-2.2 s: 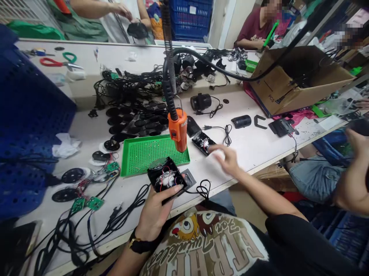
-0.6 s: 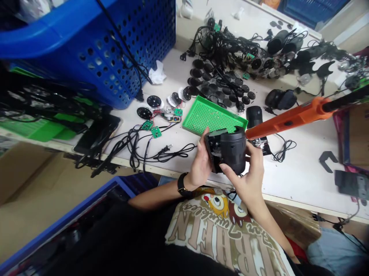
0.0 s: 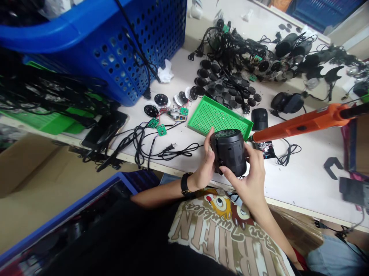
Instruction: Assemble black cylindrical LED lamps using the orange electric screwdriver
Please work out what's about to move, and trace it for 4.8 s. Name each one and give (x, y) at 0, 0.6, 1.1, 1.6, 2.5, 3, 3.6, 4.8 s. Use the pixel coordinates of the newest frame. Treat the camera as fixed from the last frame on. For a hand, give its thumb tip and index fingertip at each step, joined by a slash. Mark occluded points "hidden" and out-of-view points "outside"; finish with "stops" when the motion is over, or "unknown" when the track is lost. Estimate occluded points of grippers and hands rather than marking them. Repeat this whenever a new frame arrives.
black lamp body with internals and power cord: (222, 151) (223, 151) (222, 152) (223, 152) (226, 152) (219, 149) (222, 149) (270, 185)
black curved lamp cover: (232, 153) (230, 152) (228, 153) (230, 153) (233, 155) (223, 147) (229, 148) (275, 183)
left hand: (211, 148)/(214, 127) (211, 150)/(212, 127) (229, 160)/(210, 129) (234, 162)/(211, 129) (216, 157)/(216, 133) (225, 144)/(218, 136) (221, 150)/(222, 138) unknown
right hand: (222, 166)/(241, 142) (220, 168)/(241, 142) (223, 168)/(239, 140) (224, 167)/(240, 140) (223, 169)/(245, 142) (214, 169)/(236, 141) (232, 168)/(233, 167) (286, 164)/(253, 166)

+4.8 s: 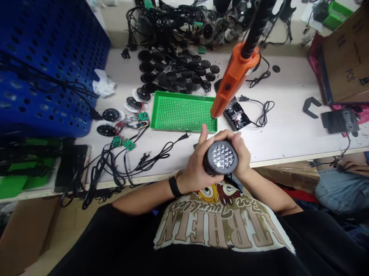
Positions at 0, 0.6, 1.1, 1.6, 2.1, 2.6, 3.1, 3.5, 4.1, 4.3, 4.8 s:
black lamp body with internals and power cord: (221, 159) (223, 159) (274, 131) (291, 128) (298, 127) stops
black curved lamp cover: (223, 156) (224, 157) (276, 131) (292, 127) (299, 125) stops
open black lamp housing half with lens: (236, 116) (236, 116) (236, 116) (236, 116) (236, 116) (234, 118) (234, 129) (233, 129) (227, 126) stops
LED motor assembly with disc, circuit board and cord: (237, 117) (237, 117) (237, 117) (237, 117) (237, 117) (235, 120) (235, 132) (255, 126) (248, 131) (235, 132) (215, 142)
right hand: (237, 131)/(216, 144) (237, 155)/(226, 146) (292, 139)/(258, 128) unknown

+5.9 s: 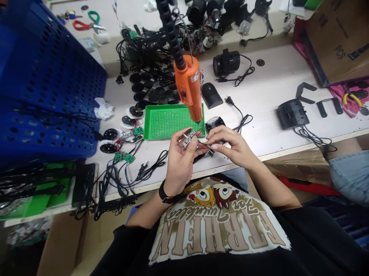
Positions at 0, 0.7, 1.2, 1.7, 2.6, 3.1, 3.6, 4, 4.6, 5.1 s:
LED motor assembly with disc, circuit board and cord: (189, 141) (194, 140) (194, 141) (193, 140) (198, 141) (199, 143) (199, 143) (197, 144) (200, 148) (198, 146)
left hand: (196, 138)/(190, 131) (203, 139)/(193, 130) (201, 138)/(193, 133) (200, 137)/(193, 134) (213, 147)/(197, 133) (215, 147)/(197, 133) (215, 146)/(195, 132) (214, 148)/(194, 131) stops
right hand: (211, 147)/(207, 145) (213, 144)/(214, 147) (212, 143)/(213, 144) (213, 145)/(214, 144) (216, 145)/(215, 146) (216, 145)/(215, 145) (217, 147)/(213, 144) stops

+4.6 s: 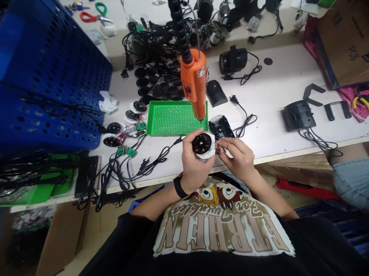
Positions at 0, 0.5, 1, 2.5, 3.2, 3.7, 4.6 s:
LED motor assembly with disc, circuit board and cord: (204, 146) (201, 143) (199, 140) stops
left hand: (214, 150)/(201, 131) (215, 147)/(199, 130) (215, 146)/(198, 131) (216, 143)/(197, 133) (214, 143)/(196, 134) stops
right hand: (220, 149)/(215, 144) (220, 148)/(214, 143) (220, 145)/(215, 143) (221, 143)/(218, 145) (224, 140)/(222, 142) (218, 142)/(215, 145) (219, 139)/(216, 138)

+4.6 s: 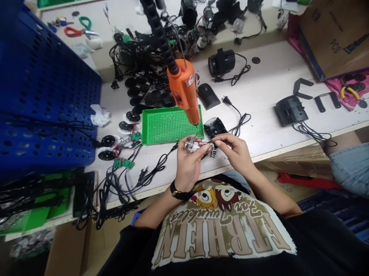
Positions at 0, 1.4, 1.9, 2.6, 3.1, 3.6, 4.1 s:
right hand: (215, 142)/(212, 141) (219, 149)/(214, 146) (218, 148)/(214, 148) (216, 147)/(213, 148) (217, 146)/(214, 146) (215, 144)/(215, 147) (215, 143)/(214, 145)

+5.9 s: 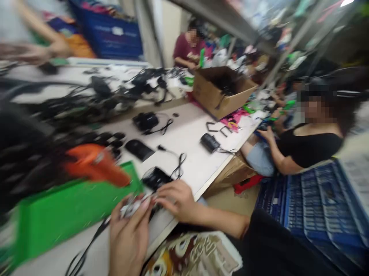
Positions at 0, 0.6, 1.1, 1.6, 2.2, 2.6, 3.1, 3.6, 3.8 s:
open black lamp housing half with lens: (157, 179) (157, 179) (157, 179) (157, 179) (157, 179) (157, 179) (161, 181) (164, 185) (160, 209)
LED motor assembly with disc, circuit board and cord: (133, 208) (135, 223) (136, 222) (135, 231) (149, 218) (146, 213) (221, 156) (188, 170) (181, 173)
left hand: (147, 200)/(135, 197) (149, 227)/(122, 198) (145, 240)/(145, 199) (144, 257)/(145, 202) (130, 240)/(117, 219) (138, 235)/(122, 224) (162, 192)/(154, 187) (157, 197)/(152, 184) (151, 216)/(155, 200)
right hand: (153, 204)/(154, 201) (150, 209)/(139, 206) (150, 213)/(145, 214) (155, 220)/(148, 231) (151, 207)/(156, 204) (149, 206)/(158, 197) (217, 154)/(215, 151) (190, 171)/(193, 165) (184, 173)/(187, 168)

